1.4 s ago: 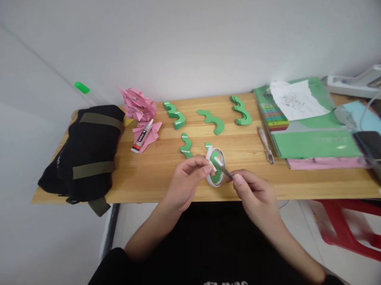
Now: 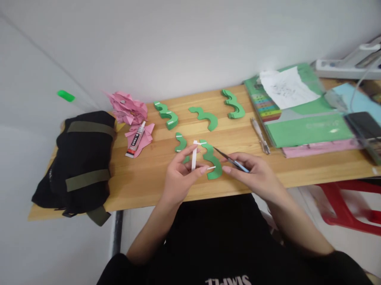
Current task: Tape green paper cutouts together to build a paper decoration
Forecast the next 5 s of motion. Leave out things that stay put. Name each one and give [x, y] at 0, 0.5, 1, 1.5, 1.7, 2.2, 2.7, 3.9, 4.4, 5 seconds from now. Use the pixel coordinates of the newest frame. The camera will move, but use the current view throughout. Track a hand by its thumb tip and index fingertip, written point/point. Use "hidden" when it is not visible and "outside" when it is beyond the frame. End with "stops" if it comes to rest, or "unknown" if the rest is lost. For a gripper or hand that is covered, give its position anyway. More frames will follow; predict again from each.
roll of white double-sided tape: [195, 158] [181, 162] [178, 168] [154, 179] stops
blue-handled thread snips: [234, 162] [222, 157] [204, 166] [241, 155] [239, 155] [237, 155] [237, 155] [232, 157] [230, 156] [230, 151]
green wavy paper cutout: [211, 158] [211, 158] [211, 158] [211, 158] [211, 159] [208, 157] [208, 159] [207, 154] [206, 160] [210, 148]
left hand: [208, 168]/[198, 146] [190, 172]/[179, 152] [181, 179]/[168, 157] [188, 177]/[181, 158] [217, 179]/[216, 162] [212, 174]/[215, 161] [215, 174]/[213, 159] [205, 171]/[207, 159] [202, 174]/[206, 162] [203, 168]/[213, 155]
right hand: [221, 169]/[224, 167] [210, 163]/[214, 167] [195, 172]/[203, 174] [233, 158]/[234, 156] [233, 159]/[234, 155] [228, 158]/[227, 153] [228, 158]/[226, 153] [222, 160]/[222, 151] [221, 160]/[223, 151] [221, 156]/[222, 151]

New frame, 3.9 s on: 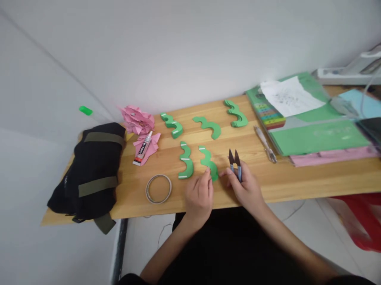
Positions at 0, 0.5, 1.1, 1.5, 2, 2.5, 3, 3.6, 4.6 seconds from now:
blue-handled thread snips: [236, 165] [235, 165] [234, 160] [238, 155] [230, 145] stops
green wavy paper cutout: [208, 162] [208, 168] [213, 157] [212, 153] [210, 151] [208, 150] stops
left hand: [209, 179]/[210, 167] [205, 183]/[209, 170] [207, 177]/[217, 163] [212, 177]/[223, 167] [215, 174]/[221, 165] [214, 173]/[220, 165] [213, 171]/[219, 164] stops
right hand: [226, 169]/[226, 159] [225, 169]/[227, 160] [225, 164]/[226, 159] [228, 157]/[231, 158] [216, 151]/[222, 157] [219, 151]/[222, 158] stops

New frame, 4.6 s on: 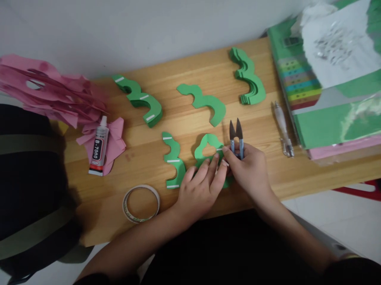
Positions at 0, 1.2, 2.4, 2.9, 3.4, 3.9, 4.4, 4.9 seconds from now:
blue-handled thread snips: [237, 140] [253, 138] [268, 150] [256, 143] [243, 162] [240, 162] stops
green wavy paper cutout: [211, 154] [217, 160] [215, 159] [216, 157] [216, 158] [214, 158] [212, 155] [211, 154]
left hand: [214, 176]/[223, 164] [211, 172]/[222, 147] [219, 178]/[219, 159] [223, 181]/[218, 158] [220, 183]/[219, 158] [221, 182]/[221, 160] [216, 181]/[224, 176] [217, 182]/[225, 168]
right hand: [223, 147]/[225, 155] [230, 145]/[239, 151] [246, 150]/[247, 157] [240, 149]/[241, 154] [230, 168]/[239, 176] [229, 168]/[237, 177] [229, 167]/[235, 175] [229, 167]/[234, 175]

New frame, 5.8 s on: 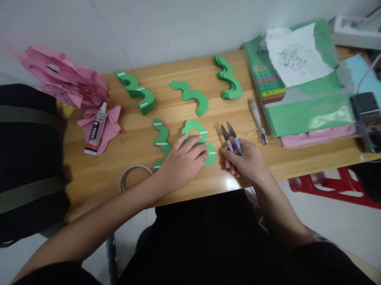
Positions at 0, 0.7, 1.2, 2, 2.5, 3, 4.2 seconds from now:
blue-handled thread snips: [232, 140] [242, 149] [255, 154] [244, 140] [241, 140] [236, 139] [236, 139]
left hand: [205, 161]/[207, 155] [164, 163]/[171, 156] [163, 179]/[159, 169] [191, 166]/[194, 157] [207, 159]/[205, 139] [209, 159]/[206, 139] [208, 157]/[205, 142]
right hand: [220, 149]/[226, 150] [224, 148]/[229, 156] [242, 149]/[238, 140] [243, 146]/[241, 131] [214, 135]/[208, 134] [209, 134]/[207, 135] [208, 134]/[208, 135]

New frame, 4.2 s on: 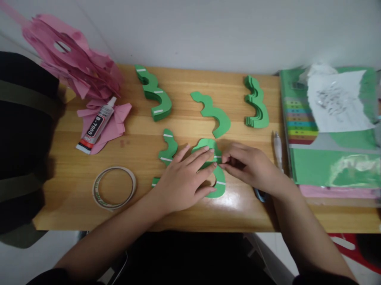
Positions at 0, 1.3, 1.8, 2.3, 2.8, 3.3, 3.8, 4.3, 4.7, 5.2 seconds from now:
right hand: [221, 163]/[221, 164] [219, 157]/[218, 160] [358, 111]/[350, 119] [375, 93]/[376, 95] [221, 188]/[216, 183] [222, 190]/[220, 189] [221, 192]/[220, 188] [220, 187]/[218, 186] [219, 184]/[217, 184] [242, 196]/[242, 200]

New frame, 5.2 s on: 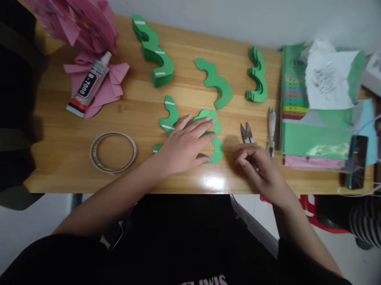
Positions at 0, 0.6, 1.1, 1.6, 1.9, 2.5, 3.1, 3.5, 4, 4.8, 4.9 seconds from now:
left hand: [209, 157]/[216, 137] [212, 167]/[216, 134] [209, 165]/[215, 136] [214, 157]/[217, 138] [214, 157]/[221, 141] [214, 157]/[222, 142] [214, 157]/[221, 142] [213, 158]/[220, 138] stops
right hand: [240, 160]/[239, 164] [230, 178]/[230, 176] [225, 175]/[225, 176] [223, 176]/[222, 177] [222, 176]/[219, 179] [218, 175]/[215, 178] [219, 183]/[212, 176] [265, 150]/[264, 155] [359, 71]/[348, 66] [226, 162]/[222, 156] [226, 162]/[221, 155]

